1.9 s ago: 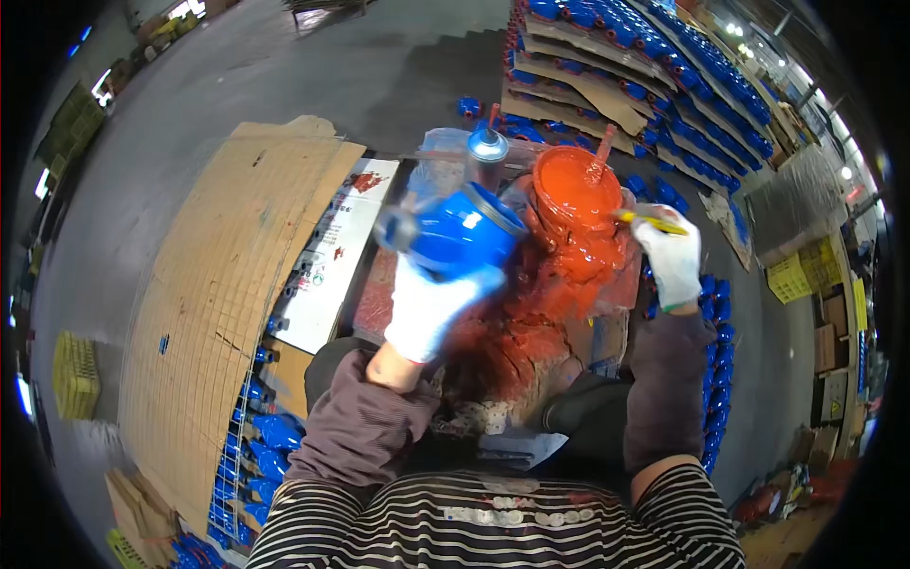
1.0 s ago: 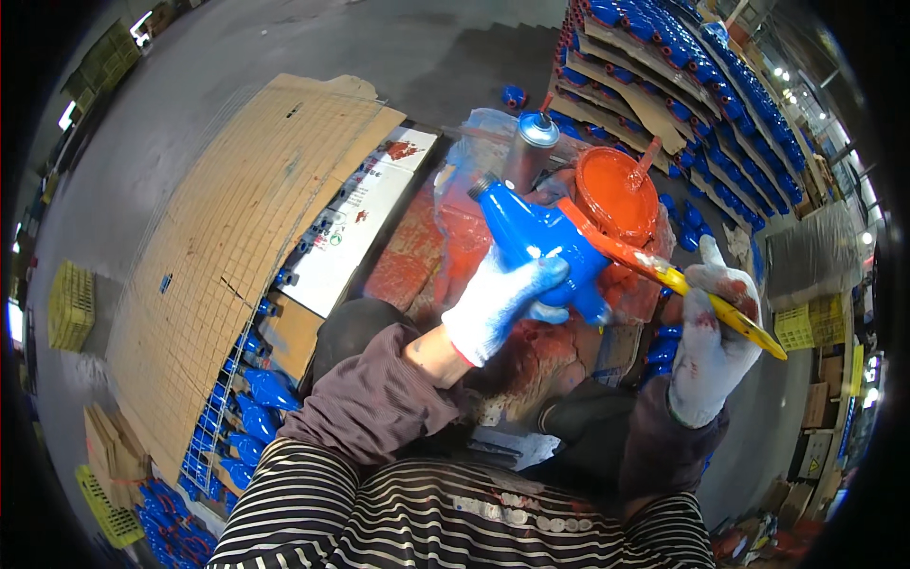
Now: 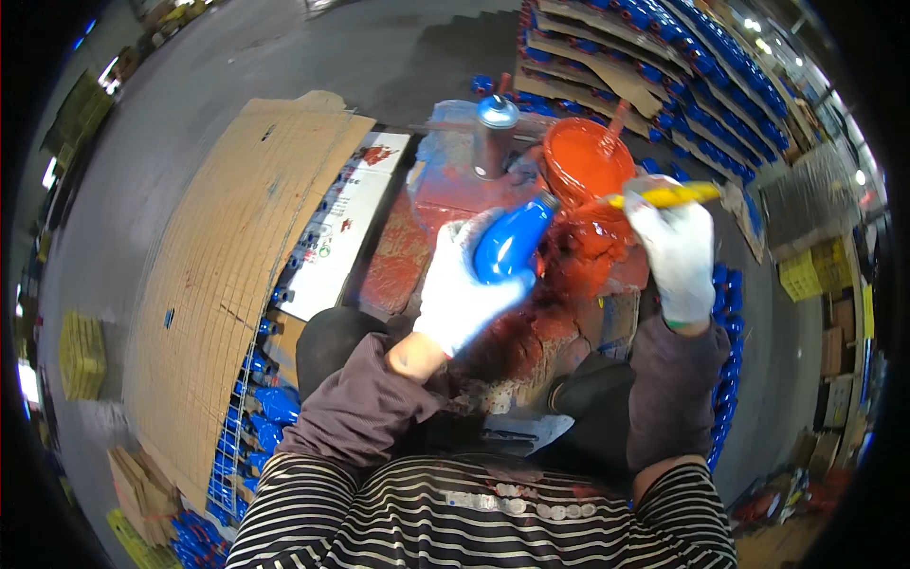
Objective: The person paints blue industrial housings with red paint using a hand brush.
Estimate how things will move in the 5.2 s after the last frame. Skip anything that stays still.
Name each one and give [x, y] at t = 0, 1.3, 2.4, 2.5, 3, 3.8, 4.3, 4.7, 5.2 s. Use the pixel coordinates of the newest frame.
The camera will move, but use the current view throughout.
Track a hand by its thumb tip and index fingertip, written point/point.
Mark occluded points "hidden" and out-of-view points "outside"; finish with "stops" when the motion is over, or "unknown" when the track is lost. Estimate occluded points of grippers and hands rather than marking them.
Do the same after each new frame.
blue metal housing: [506, 245] [511, 302] [494, 263] [494, 262] [452, 231] [517, 280] [519, 292] [510, 303] [503, 303]
yellow-handled paint brush: [643, 199] [648, 206] [656, 189] [653, 190] [628, 192] [641, 230] [633, 239] [634, 214] [606, 236]
left hand: [523, 278]/[491, 213] [478, 249]/[554, 265] [447, 233]/[493, 229] [466, 242]/[504, 241] [391, 188]/[466, 180] [529, 308]/[528, 241] [534, 291]/[514, 250] [481, 254]/[537, 271] [478, 254]/[517, 262]
right hand: [634, 203]/[629, 194] [675, 203]/[658, 185] [665, 187]/[662, 175] [661, 189]/[658, 177] [622, 197]/[621, 186] [626, 229]/[628, 227] [628, 239]/[627, 222] [662, 208]/[645, 190] [607, 246]/[607, 223]

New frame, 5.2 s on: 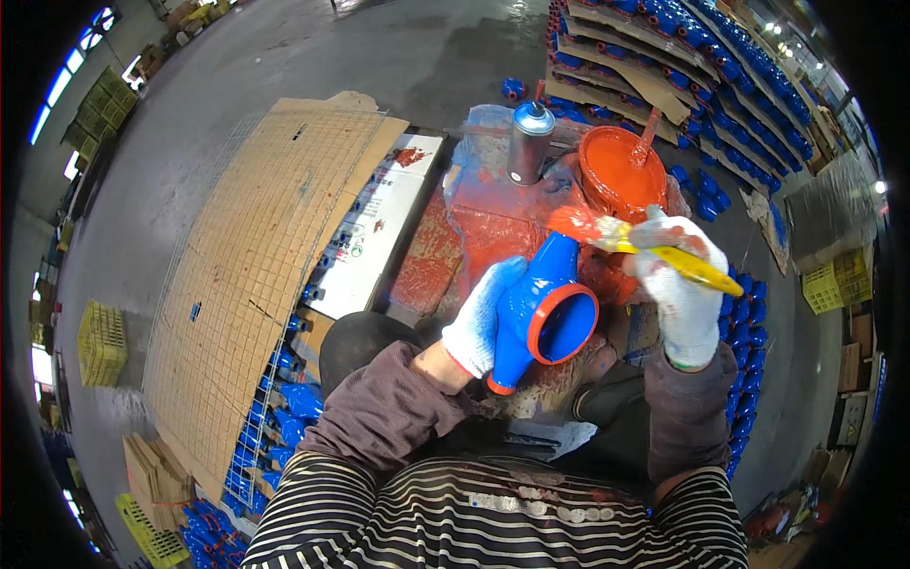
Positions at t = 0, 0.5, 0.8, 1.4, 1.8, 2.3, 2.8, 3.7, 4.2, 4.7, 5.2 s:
blue metal housing: [539, 309] [526, 293] [494, 277] [490, 292] [507, 303] [530, 280] [501, 283] [523, 380] [469, 412] stops
yellow-handled paint brush: [647, 249] [658, 217] [625, 283] [556, 321] [522, 337] [490, 352] stops
long flat metal file: hidden hidden hidden hidden hidden hidden [532, 501] [726, 462] [520, 385] [486, 368] [521, 386]
left hand: [516, 260]/[553, 269] [496, 252]/[558, 266] [438, 231]/[505, 227] [447, 251]/[482, 239] [475, 263]/[503, 248] [532, 240]/[561, 247] [551, 236]/[571, 255] [520, 381]/[525, 318] [456, 430]/[487, 347] [462, 422]/[495, 353] [472, 408]/[505, 351]
right hand: [642, 256]/[643, 234] [664, 222]/[658, 200] [604, 283]/[598, 270] [583, 292]/[579, 276] [516, 275]/[548, 260] [717, 459]/[718, 460] [526, 519]/[528, 523] [689, 506]/[692, 489] [595, 466]/[579, 426] [558, 431]/[535, 390] [564, 432]/[550, 399]

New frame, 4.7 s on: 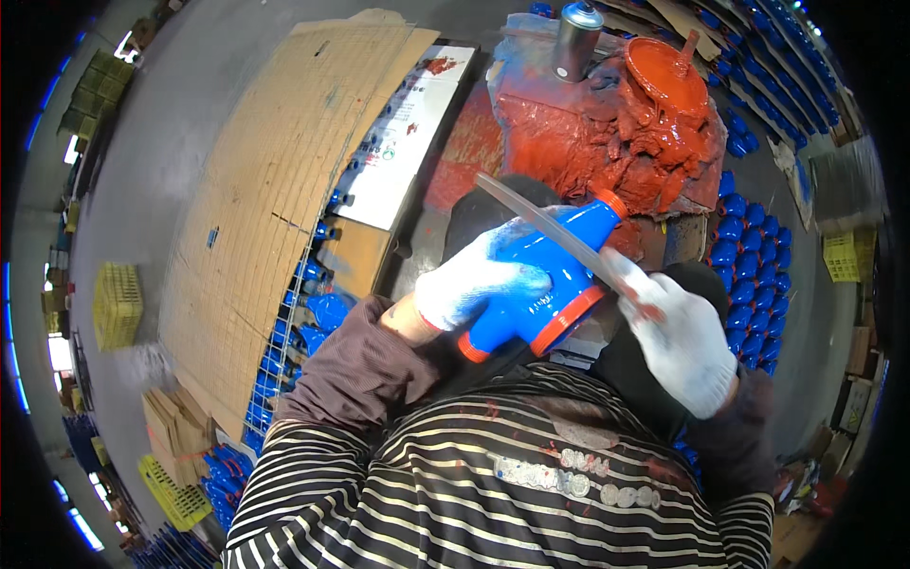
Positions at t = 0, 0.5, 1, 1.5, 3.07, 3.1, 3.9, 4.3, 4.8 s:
blue metal housing: [540, 280] [544, 286] [559, 289] [568, 272] outside outside outside [529, 2] [643, 47]
long flat metal file: [557, 235] [598, 251] [568, 222] [655, 169] hidden hidden hidden hidden hidden
blue spray paint can: [576, 41] [576, 41] [576, 41] [576, 41] [550, 33] [540, 32] [551, 48] [554, 45] [557, 41]
left hand: [545, 282]/[565, 220] [555, 267]/[575, 219] [574, 274]/[596, 225] [566, 275]/[578, 206] outside outside outside [522, 3]/[532, 4] [614, 38]/[642, 51]
right hand: [634, 309]/[612, 257] [644, 306]/[630, 266] [644, 300]/[629, 258] [691, 270]/[690, 240] [537, 13]/outside [529, 14]/outside [537, 38]/[570, 4] [572, 90]/[586, 41] [682, 140]/[703, 83]

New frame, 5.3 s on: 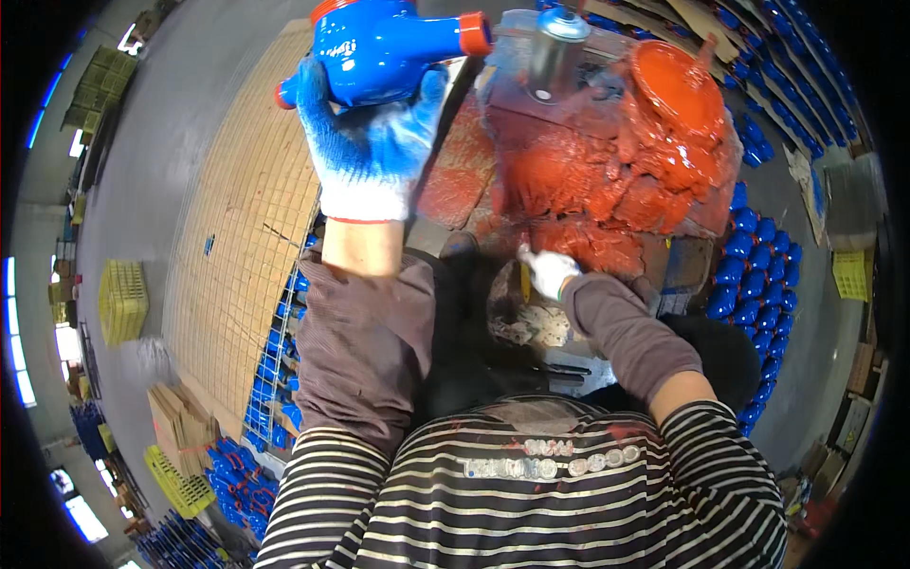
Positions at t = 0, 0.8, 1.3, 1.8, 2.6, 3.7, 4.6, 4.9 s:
blue metal housing: [377, 50] [407, 57] [439, 48] [757, 176] hidden hidden hidden hidden
blue metal housing: hidden hidden hidden hidden hidden [314, 281] [577, 114] [491, 49]
yellow-handled paint brush: [526, 273] [662, 168] [619, 193] [832, 229] [700, 338] [787, 336] [765, 89] [644, 45]
left hand: [303, 68]/[376, 38] [374, 70]/[417, 44] [432, 59]/[445, 31] [659, 213]/[685, 128] [340, 184]/[337, 164] [309, 279]/[310, 264] [503, 50]/[572, 40] [497, 19]/[527, 13]
right hand: [532, 265]/[524, 260] [647, 200]/[661, 161] [605, 196]/[621, 154] [819, 215]/[807, 162] [666, 329]/[682, 328] [769, 324]/[783, 316] [768, 94]/[761, 76] [601, 75]/[629, 44]

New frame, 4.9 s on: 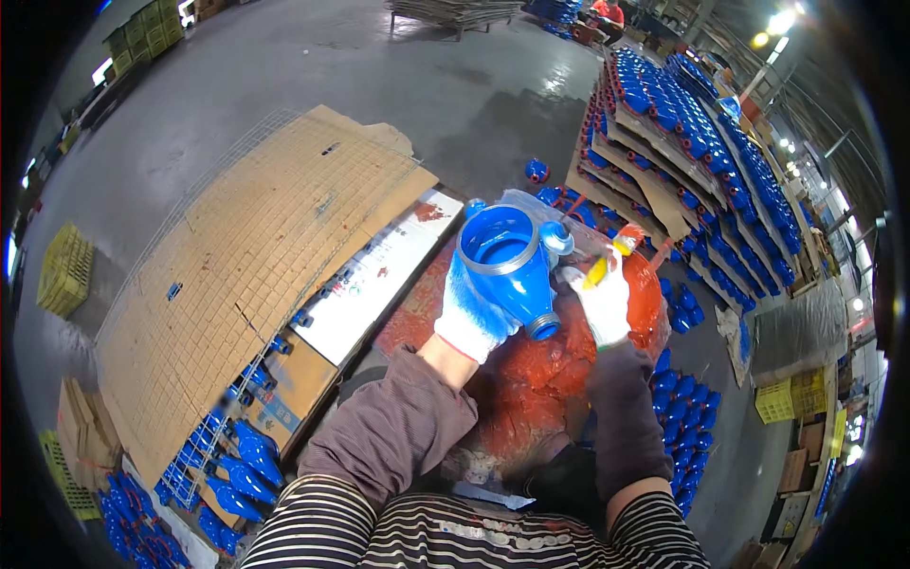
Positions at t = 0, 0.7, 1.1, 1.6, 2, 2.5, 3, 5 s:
blue metal housing: [508, 266] [493, 219] [495, 225] [462, 215] [472, 253] [558, 301] [592, 357] [530, 310]
yellow-handled paint brush: [611, 256] [596, 237] [572, 247] [606, 225] [668, 325] [682, 332] [693, 354] [706, 342]
blue spray paint can: [555, 243] [546, 293] [535, 319] [550, 243] [557, 244] stops
left hand: [522, 248]/[541, 240] [458, 193]/[489, 192] [465, 193]/[493, 200] [437, 195]/[465, 194] [433, 227]/[478, 226] [574, 347]/[557, 268] [586, 381]/[597, 320] [510, 271]/[549, 279]
right hand: [570, 276]/[599, 250] [535, 265]/[567, 225] [520, 281]/[545, 236] [572, 237]/[592, 217] [669, 329]/[674, 319] [681, 332]/[685, 321] [667, 351]/[676, 341] [714, 343]/[714, 328]

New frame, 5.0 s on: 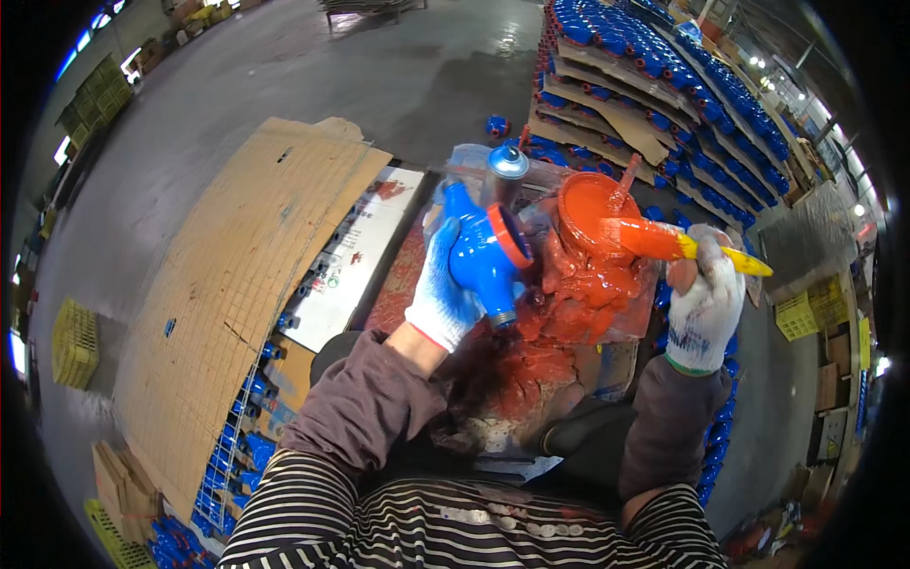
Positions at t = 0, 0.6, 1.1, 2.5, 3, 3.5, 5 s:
blue metal housing: [482, 253] [530, 291] [529, 289] [534, 283] [536, 302] [537, 323] hidden
yellow-handled paint brush: [690, 248] [650, 245] [644, 273] [664, 241] [663, 269] [660, 271] [656, 403]
left hand: [448, 216]/[497, 218] [526, 316]/[540, 259] [531, 318]/[524, 257] [539, 291]/[524, 248] [543, 334]/[556, 279] [549, 313]/[549, 280] [316, 263]/[323, 250]
right hand: [699, 246]/[695, 230] [623, 253]/[626, 252] [626, 268]/[628, 261] [654, 240]/[652, 231] [647, 268]/[646, 266] [657, 277]/[655, 262] [627, 393]/[652, 391]

